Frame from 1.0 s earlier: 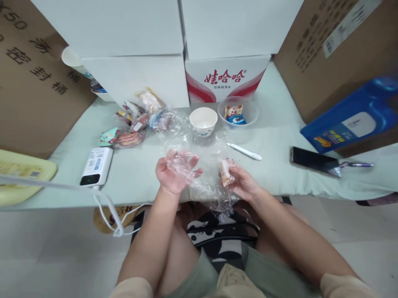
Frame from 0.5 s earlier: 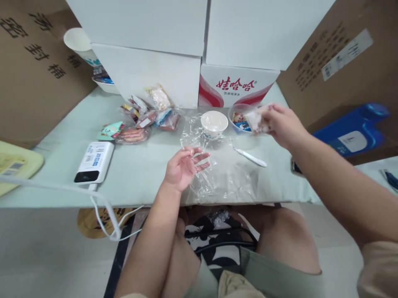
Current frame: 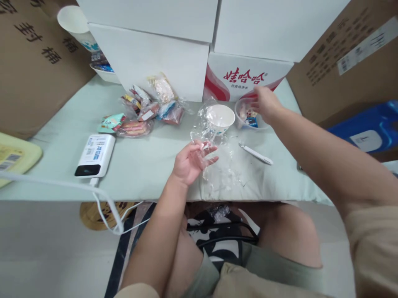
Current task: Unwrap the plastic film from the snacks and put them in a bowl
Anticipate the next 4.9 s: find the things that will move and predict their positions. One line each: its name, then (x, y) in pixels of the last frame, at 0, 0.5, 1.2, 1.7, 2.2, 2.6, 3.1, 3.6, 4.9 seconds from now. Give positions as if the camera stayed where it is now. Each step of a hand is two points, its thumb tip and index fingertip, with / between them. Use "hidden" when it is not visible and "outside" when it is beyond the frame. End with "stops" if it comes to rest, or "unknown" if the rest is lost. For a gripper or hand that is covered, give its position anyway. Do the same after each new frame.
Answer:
clear plastic film: (211, 153) (221, 165) (232, 170) (231, 171) (235, 178) (227, 171) (221, 177) (216, 182) (228, 172)
left hand: (201, 146)/(198, 150) (205, 145)/(210, 155) (202, 143)/(201, 151) (198, 152)/(192, 143) (202, 164)/(191, 170) (198, 140)/(197, 146) (210, 142)/(207, 148) (218, 147)/(215, 151) (224, 162)/(223, 154)

